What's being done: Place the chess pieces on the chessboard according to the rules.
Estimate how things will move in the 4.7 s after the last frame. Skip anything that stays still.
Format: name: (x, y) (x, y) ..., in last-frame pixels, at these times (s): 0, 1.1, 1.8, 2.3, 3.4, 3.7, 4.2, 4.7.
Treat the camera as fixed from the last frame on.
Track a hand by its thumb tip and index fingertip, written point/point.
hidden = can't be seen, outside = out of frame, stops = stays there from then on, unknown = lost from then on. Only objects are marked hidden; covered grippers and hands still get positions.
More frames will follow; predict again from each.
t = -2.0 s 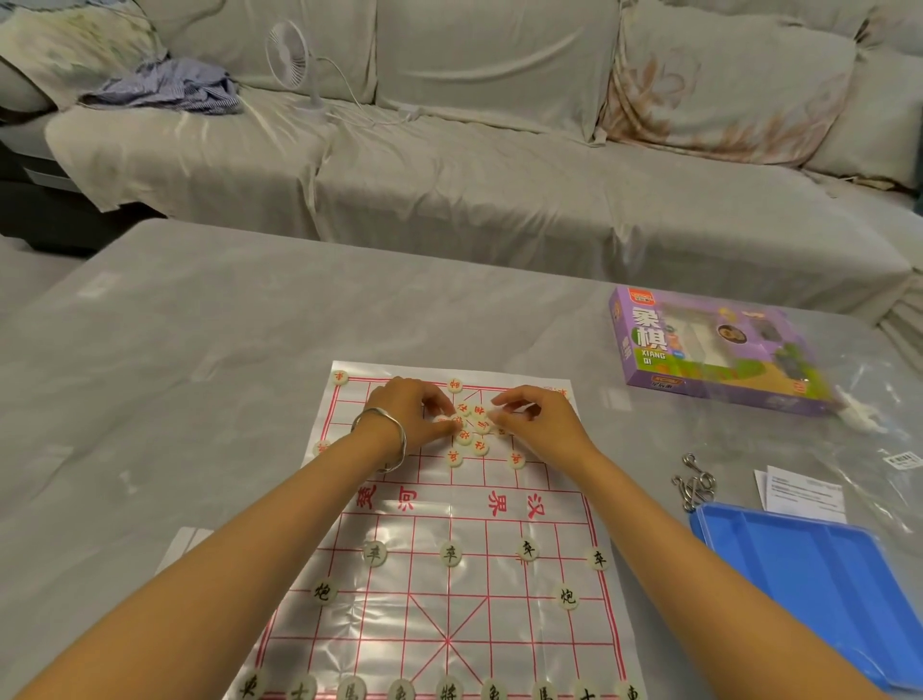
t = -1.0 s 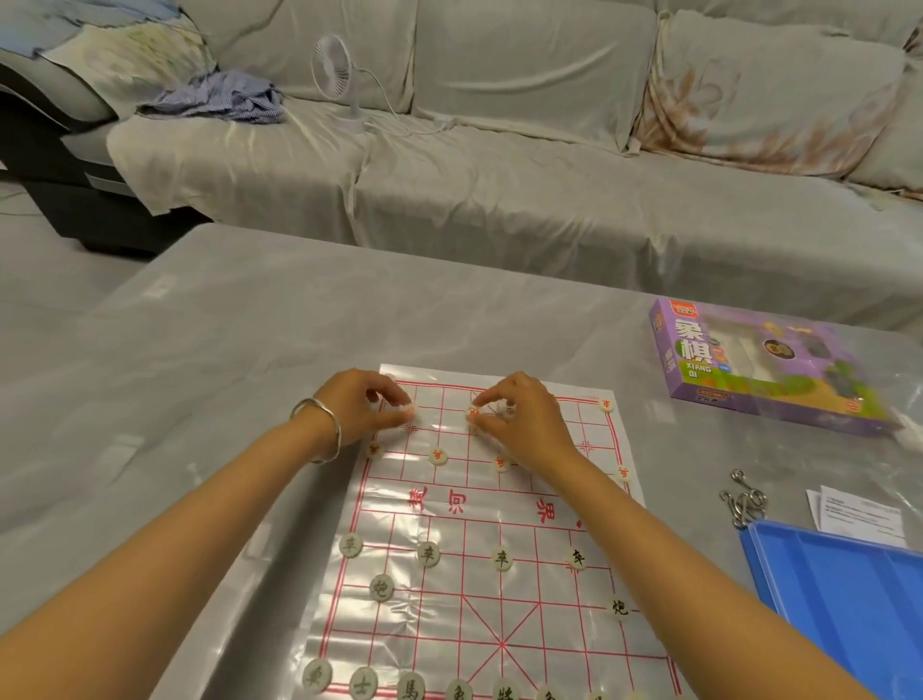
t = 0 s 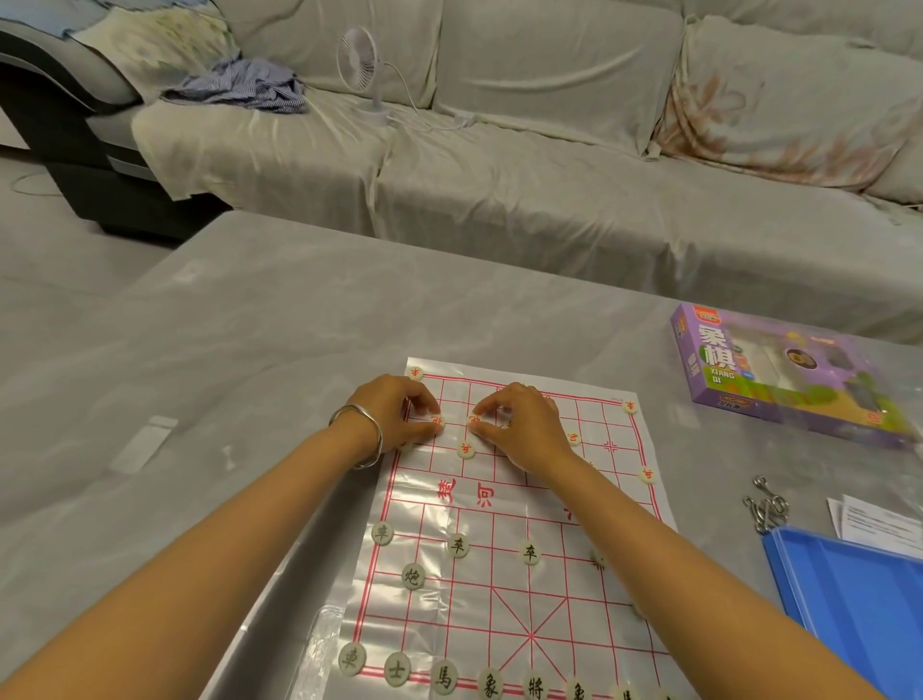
round red cannon chess piece: (473, 421) (611, 442) stops
left hand: (444, 425)/(438, 408) (533, 411)/(532, 399) (511, 406)/(511, 402) (536, 463)/(527, 432) (507, 425)/(499, 404) (522, 430)/(518, 410) (519, 418)/(501, 398) (510, 426)/(509, 407)
right hand: (469, 415)/(473, 406) (607, 440)/(608, 430) (605, 440)/(608, 425) (583, 465)/(584, 446) (557, 451)/(560, 438) (552, 444)/(558, 428) (539, 422)/(555, 416) (544, 421)/(560, 403)

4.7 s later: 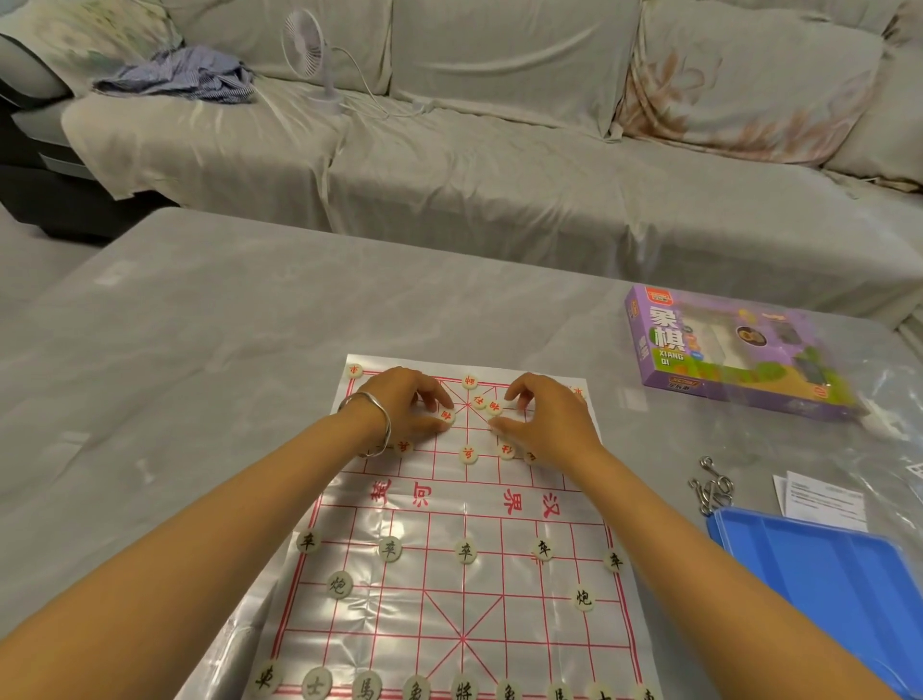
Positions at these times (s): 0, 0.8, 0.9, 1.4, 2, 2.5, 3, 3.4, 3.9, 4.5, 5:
round red elephant chess piece: (447, 414) (439, 392) (442, 385) stops
round red elephant chess piece: (495, 407) (503, 390) (502, 386) stops
round red horse chess piece: (517, 430) (517, 430) (517, 430) (517, 430) (517, 430) (517, 430) (507, 408) (529, 390) stops
round red horse chess piece: (503, 426) (503, 426) (503, 426) (503, 426) (503, 426) (503, 426) (503, 426) (503, 426) (503, 426) (519, 422) (394, 385)
left hand: (451, 420)/(452, 401) (442, 396)/(441, 381) (447, 388)/(444, 374) (444, 382)/(441, 365) (471, 381)/(466, 365) (468, 376)/(460, 356) (478, 415)/(473, 398) (498, 387)/(489, 367) (495, 391)/(488, 377) (527, 421)/(518, 402) (398, 391)/(401, 367)
right hand: (486, 413)/(503, 394) (498, 387)/(503, 377) (497, 385)/(502, 375) (493, 380)/(497, 370) (495, 379)/(498, 370) (499, 379)/(502, 367) (498, 407)/(500, 391) (523, 387)/(516, 374) (516, 386)/(515, 364) (536, 410)/(534, 388) (456, 386)/(453, 371)

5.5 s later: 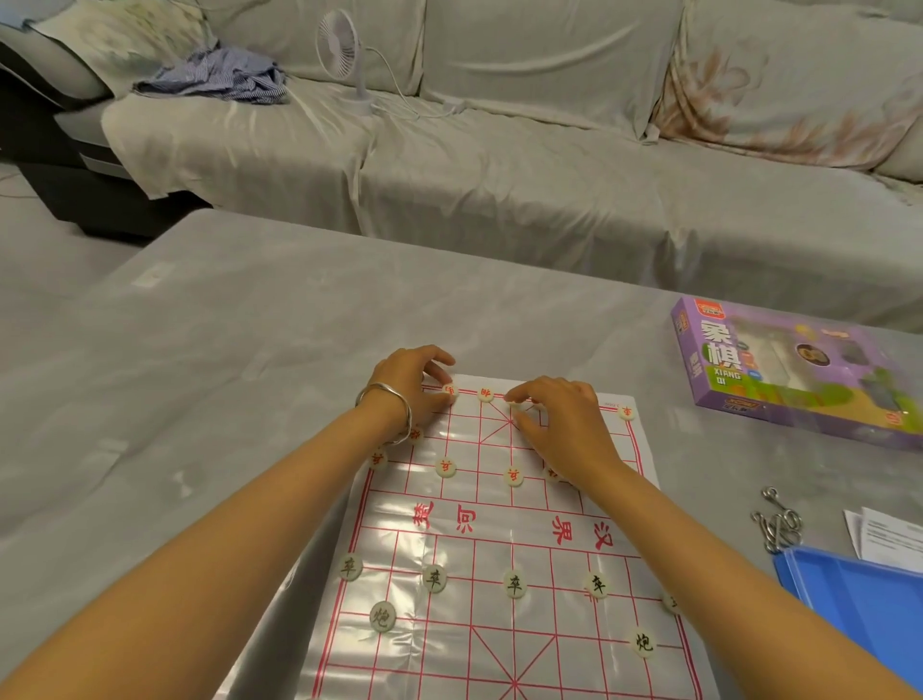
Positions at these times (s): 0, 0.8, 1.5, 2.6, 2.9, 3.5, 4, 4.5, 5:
round red advisor chess piece: (523, 419) (523, 419) (523, 419) (432, 381) (390, 370) (371, 366) (517, 376) (623, 383) (635, 390)
round red advisor chess piece: (551, 473) (551, 473) (556, 448) (519, 429) (452, 386) hidden hidden (423, 385) (423, 385)
left hand: (455, 392)/(451, 360) (535, 462)/(531, 434) (538, 462)/(527, 438) (438, 382)/(437, 366) (395, 369)/(393, 356) (376, 365)/(372, 337) (514, 378)/(510, 352) (607, 377)/(604, 383) (584, 366)/(582, 360)
right hand: (511, 402)/(507, 388) (595, 431)/(588, 421) (550, 447)/(551, 429) (514, 428)/(511, 410) (441, 384)/(445, 370) (411, 374)/(420, 357) (522, 368)/(516, 359) (621, 381)/(617, 363) (624, 390)/(625, 376)

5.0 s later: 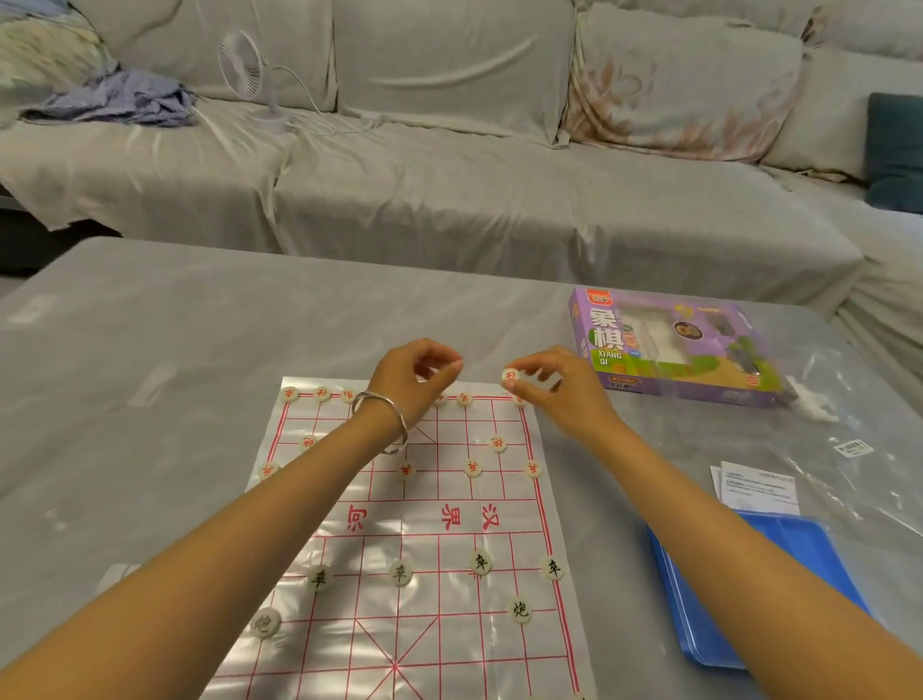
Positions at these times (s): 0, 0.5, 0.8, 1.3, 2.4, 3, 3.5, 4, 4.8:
white plastic chessboard sheet with red grid: (404, 518) (404, 518) (404, 518) (404, 518) (404, 518) (404, 518) (404, 518) (399, 513) (380, 476)
round red advisor chess piece: (511, 377) (492, 390) (493, 395) (445, 349) stops
left hand: (461, 360)/(460, 354) (473, 399)/(468, 371) (475, 398)/(469, 382) (463, 392)/(454, 367) (202, 600)/(191, 577) (220, 635)/(140, 538) (207, 625)/(132, 524) (301, 471)/(288, 419) (287, 413)/(288, 393)
right hand: (502, 378)/(506, 365) (486, 389)/(492, 372) (488, 392)/(492, 380) (508, 381)/(512, 365) (541, 606)/(546, 547) (503, 654)/(493, 582) (468, 646)/(456, 570) (461, 484)/(464, 441) (409, 436)/(412, 400)

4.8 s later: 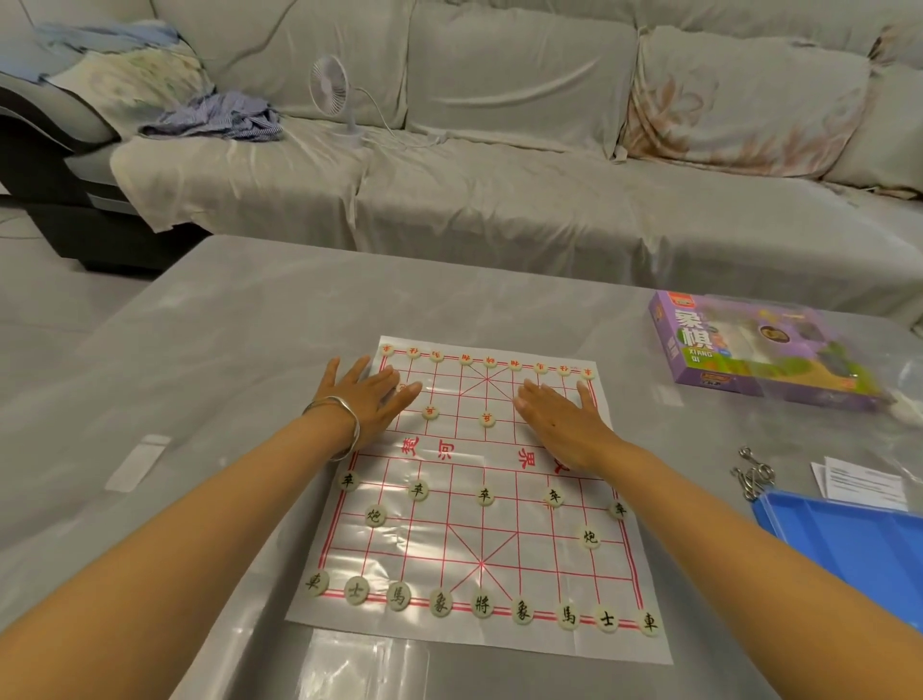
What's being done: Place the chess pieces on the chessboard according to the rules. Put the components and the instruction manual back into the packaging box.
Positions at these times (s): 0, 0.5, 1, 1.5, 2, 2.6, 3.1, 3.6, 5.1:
white plastic chessboard sheet with red grid: (486, 455) (467, 417) stops
blue plastic case with clear lid: (858, 556) (858, 556) (858, 556) (858, 556) (862, 552) (777, 505) (787, 538) (853, 599) (913, 659)
white instruction paper: (862, 485) (862, 485) (862, 485) (862, 485) (862, 485) (862, 485) (862, 485) (862, 485) (912, 650)
left hand: (410, 390)/(401, 375) (395, 354)/(385, 351) (462, 369)/(451, 343) (778, 505)/(728, 458) (879, 561)/(799, 491) (849, 597)/(707, 469) (910, 600)/(739, 466) (711, 510)/(677, 440) (889, 608)/(896, 582)
right hand: (520, 416)/(516, 385) (495, 376)/(498, 354) (536, 389)/(539, 356) (874, 537)/(878, 480) outside (866, 555)/(835, 513) (892, 560)/(844, 523) outside outside

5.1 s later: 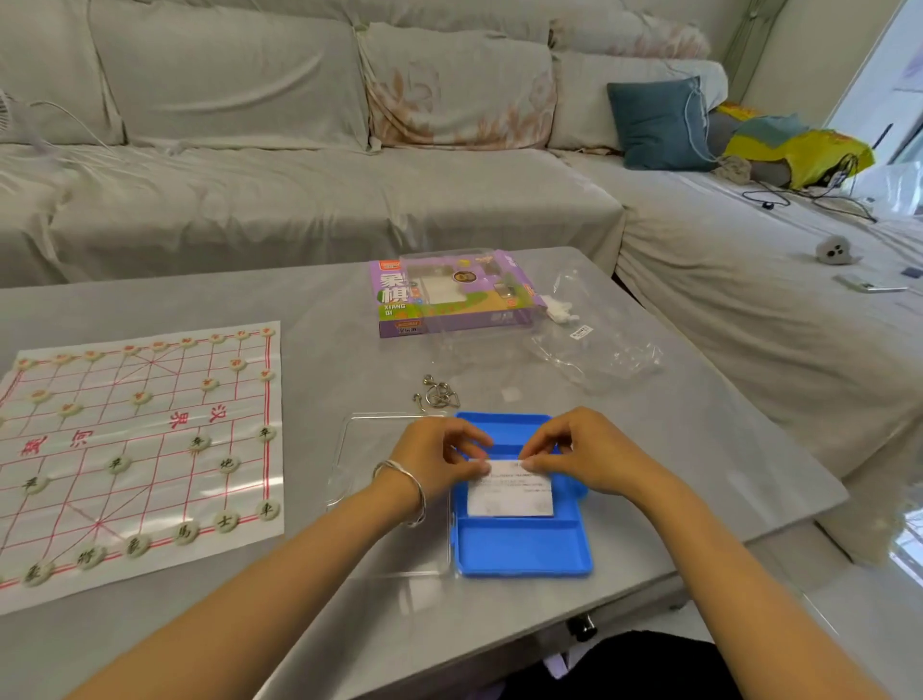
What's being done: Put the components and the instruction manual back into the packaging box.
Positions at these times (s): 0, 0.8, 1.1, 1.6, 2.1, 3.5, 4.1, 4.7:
bunch of linked metal puzzle rings: (440, 395) (443, 395) (441, 397) (502, 394) (510, 432) stops
small metal puzzle ring: (418, 401) hidden hidden hidden hidden (441, 372) hidden hidden
small metal puzzle ring: (428, 381) hidden hidden hidden hidden (487, 379) (538, 432) (538, 432)
left hand: (490, 465)/(494, 443) (440, 398)/(437, 379) (440, 401)/(435, 393) (491, 380)/(491, 401) (477, 411)/(468, 409) (436, 372)/(431, 372) (419, 432)/(394, 399) (416, 374)/(379, 345)
right hand: (523, 462)/(521, 462) (449, 401)/(455, 389) (447, 405)/(454, 401) (516, 380)/(516, 383) (511, 412)/(512, 411) (498, 390)/(497, 382) (535, 420)/(534, 399) (547, 463)/(561, 419)

